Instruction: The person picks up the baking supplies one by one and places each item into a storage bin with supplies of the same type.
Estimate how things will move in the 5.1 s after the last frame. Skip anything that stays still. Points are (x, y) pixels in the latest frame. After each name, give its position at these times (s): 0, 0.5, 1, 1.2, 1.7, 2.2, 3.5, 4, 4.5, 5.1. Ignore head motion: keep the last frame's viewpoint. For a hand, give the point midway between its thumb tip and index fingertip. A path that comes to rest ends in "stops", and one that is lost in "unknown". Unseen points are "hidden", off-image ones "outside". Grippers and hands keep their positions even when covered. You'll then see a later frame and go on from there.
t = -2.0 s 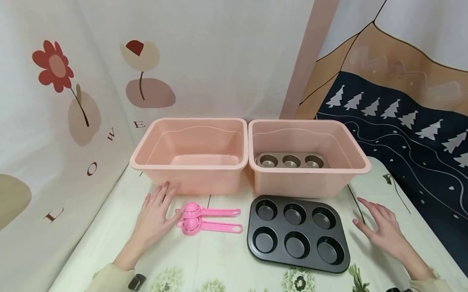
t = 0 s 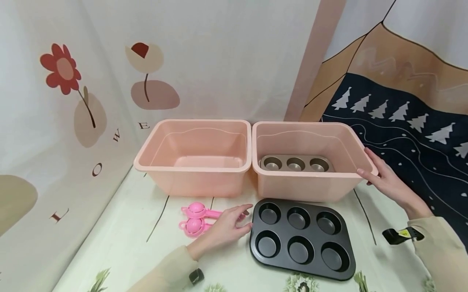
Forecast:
black six-cup muffin pan: (301, 235) (301, 235) (300, 235) (300, 236) (299, 233) (296, 235) (303, 235) (307, 226) (311, 211) (305, 167)
left hand: (246, 215) (251, 218) (252, 221) (253, 223) (253, 220) (251, 220) (248, 208) (246, 196) (248, 181) (246, 146)

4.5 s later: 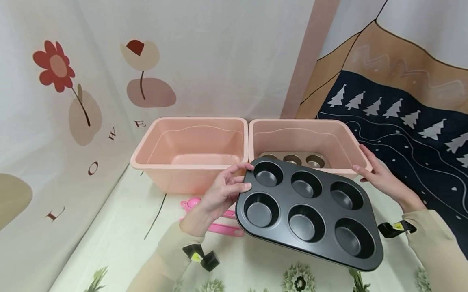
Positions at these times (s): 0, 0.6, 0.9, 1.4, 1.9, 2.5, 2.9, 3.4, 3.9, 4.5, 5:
black six-cup muffin pan: (307, 206) (302, 164) (299, 145) (302, 136) (301, 140) (305, 145) (301, 147) (298, 150) (298, 152) (299, 156) (298, 158)
left hand: (245, 177) (242, 143) (243, 129) (252, 122) (261, 123) (272, 123) (276, 126) (274, 131) (271, 138) stops

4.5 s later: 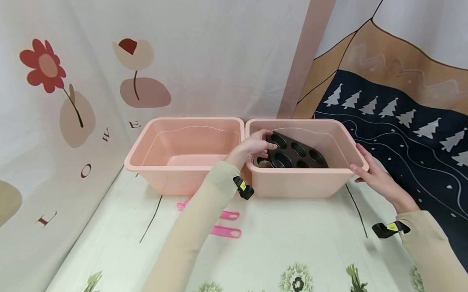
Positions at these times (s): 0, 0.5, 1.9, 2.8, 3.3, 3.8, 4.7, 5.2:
black six-cup muffin pan: (296, 157) (295, 158) (289, 163) stops
left hand: (269, 139) (271, 139) (277, 137) (252, 127) (240, 129) (229, 131) (203, 143) (176, 149)
right hand: (349, 154) (349, 154) (350, 155) (351, 155) (350, 154) (353, 152) (310, 165) (289, 170)

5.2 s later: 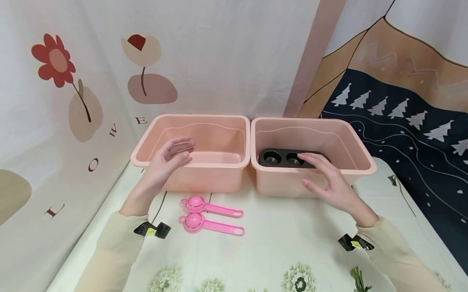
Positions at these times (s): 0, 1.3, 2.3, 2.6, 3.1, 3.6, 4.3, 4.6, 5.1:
left hand: (182, 146) (116, 149) (139, 145) stops
right hand: (295, 169) (249, 197) (227, 210) (224, 212) (224, 212) (225, 211) (221, 215) (223, 208) (223, 206)

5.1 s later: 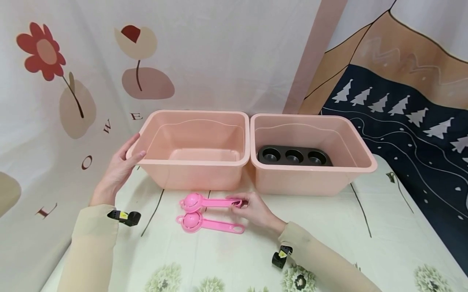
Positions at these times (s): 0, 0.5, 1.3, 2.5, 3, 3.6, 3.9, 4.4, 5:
pink plastic egg separator: (208, 203) (208, 201) (207, 191) (199, 172) (198, 159) (204, 150) (206, 148) (204, 142) (216, 144)
right hand: (222, 205) (223, 203) (224, 195) (217, 172) (213, 157) (218, 149) (219, 146) (214, 137) (214, 136)

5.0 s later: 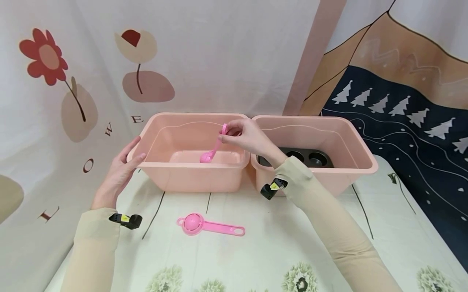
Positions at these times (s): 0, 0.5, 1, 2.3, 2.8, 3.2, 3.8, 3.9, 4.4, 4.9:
pink plastic egg separator: (216, 146) (222, 151) (221, 158) (214, 157) (176, 160) hidden hidden hidden hidden hidden
right hand: (214, 139) (212, 142) (212, 152) (205, 149) (184, 154) (184, 156) (189, 163) (189, 165) (194, 178) (196, 195)

